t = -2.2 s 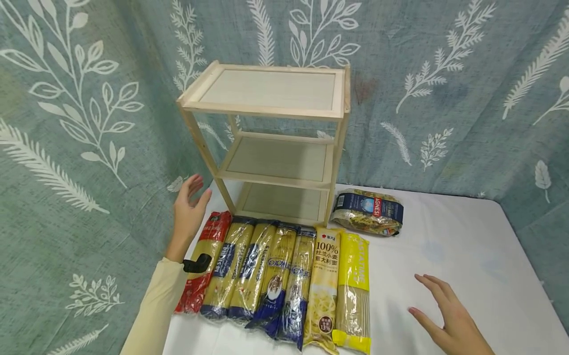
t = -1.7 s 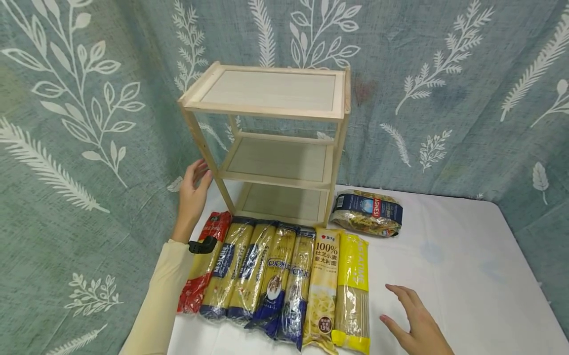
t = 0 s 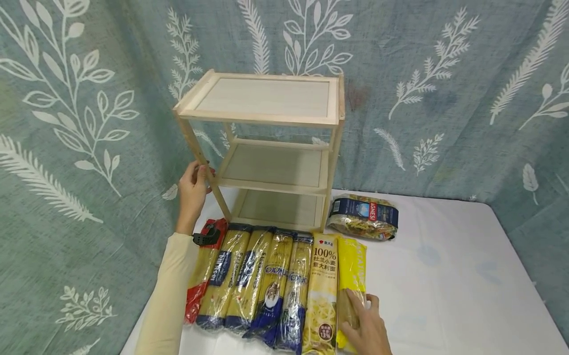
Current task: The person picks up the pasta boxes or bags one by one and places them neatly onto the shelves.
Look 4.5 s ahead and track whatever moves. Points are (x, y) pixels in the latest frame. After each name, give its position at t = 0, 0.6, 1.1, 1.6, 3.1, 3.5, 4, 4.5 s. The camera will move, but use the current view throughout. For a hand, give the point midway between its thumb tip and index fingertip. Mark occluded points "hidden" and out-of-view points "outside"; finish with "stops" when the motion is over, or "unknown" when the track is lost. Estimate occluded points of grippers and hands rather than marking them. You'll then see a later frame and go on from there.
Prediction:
bright yellow and clear noodle pack: (352, 293) (363, 285) (380, 260) (393, 235) (391, 140) (379, 107) (350, 87) (322, 77)
right hand: (335, 303) (350, 298) (369, 276) (383, 252) (386, 155) (371, 121) (338, 94) (306, 81)

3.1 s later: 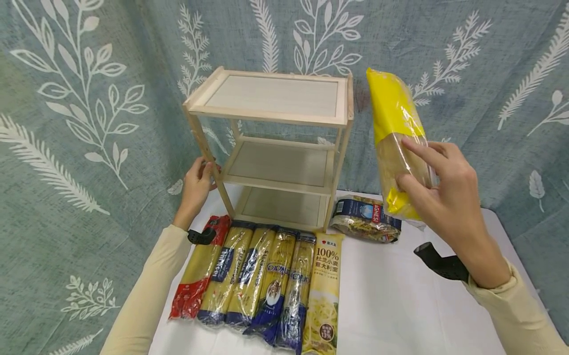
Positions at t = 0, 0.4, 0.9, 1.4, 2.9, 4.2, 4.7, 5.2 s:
bright yellow and clear noodle pack: (400, 141) (390, 108) (361, 87) (334, 77) (316, 90) stops
right hand: (395, 156) (381, 122) (349, 94) (317, 80) (291, 114) (313, 175) (317, 203) (320, 227)

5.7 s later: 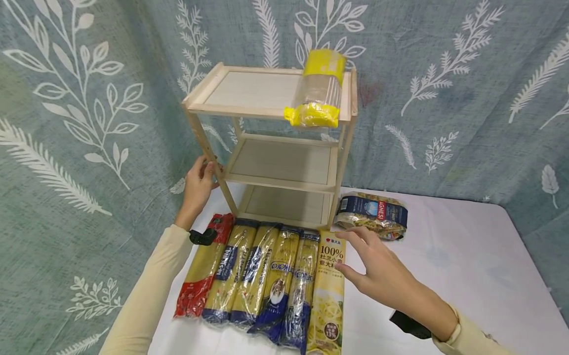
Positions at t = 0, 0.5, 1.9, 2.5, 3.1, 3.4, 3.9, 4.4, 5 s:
cream 100% durum pasta bag: (328, 293) (328, 293) (328, 293) (333, 294) (333, 292) (333, 293) (341, 294) (353, 292) (374, 269)
right hand: (324, 248) (320, 270) (310, 301) (307, 302) (310, 296) (312, 295) (323, 295) (335, 295) (357, 265)

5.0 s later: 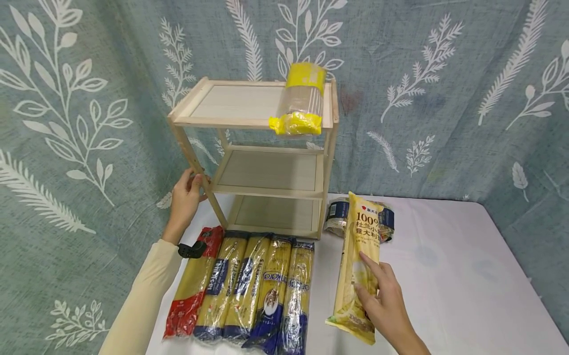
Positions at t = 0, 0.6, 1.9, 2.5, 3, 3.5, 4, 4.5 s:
cream 100% durum pasta bag: (359, 268) (366, 227) (368, 138) (338, 96) (302, 80) (274, 77) (254, 94) (251, 93)
right hand: (346, 267) (354, 229) (355, 143) (326, 97) (288, 73) (259, 70) (242, 86) (213, 124)

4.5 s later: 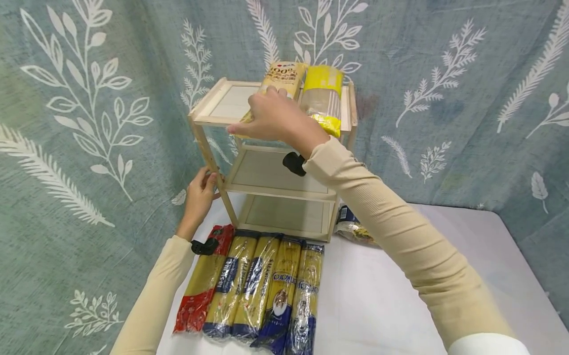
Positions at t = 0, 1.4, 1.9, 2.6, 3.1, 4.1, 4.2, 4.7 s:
right hand: (233, 124) (248, 132) (270, 161) (288, 202) (292, 230) (286, 280) (287, 283) (284, 309)

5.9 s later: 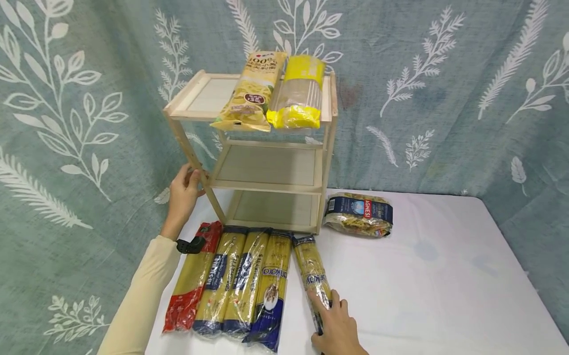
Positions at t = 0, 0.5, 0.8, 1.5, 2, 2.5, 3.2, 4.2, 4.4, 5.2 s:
clear and navy spaghetti pack: (317, 289) (323, 289) (338, 287) (375, 255) (392, 221) (400, 191) (396, 167) (375, 113) (362, 100) (296, 72)
right hand: (300, 310) (314, 306) (331, 304) (369, 273) (387, 242) (395, 213) (394, 192) (376, 143) (364, 131) (300, 100)

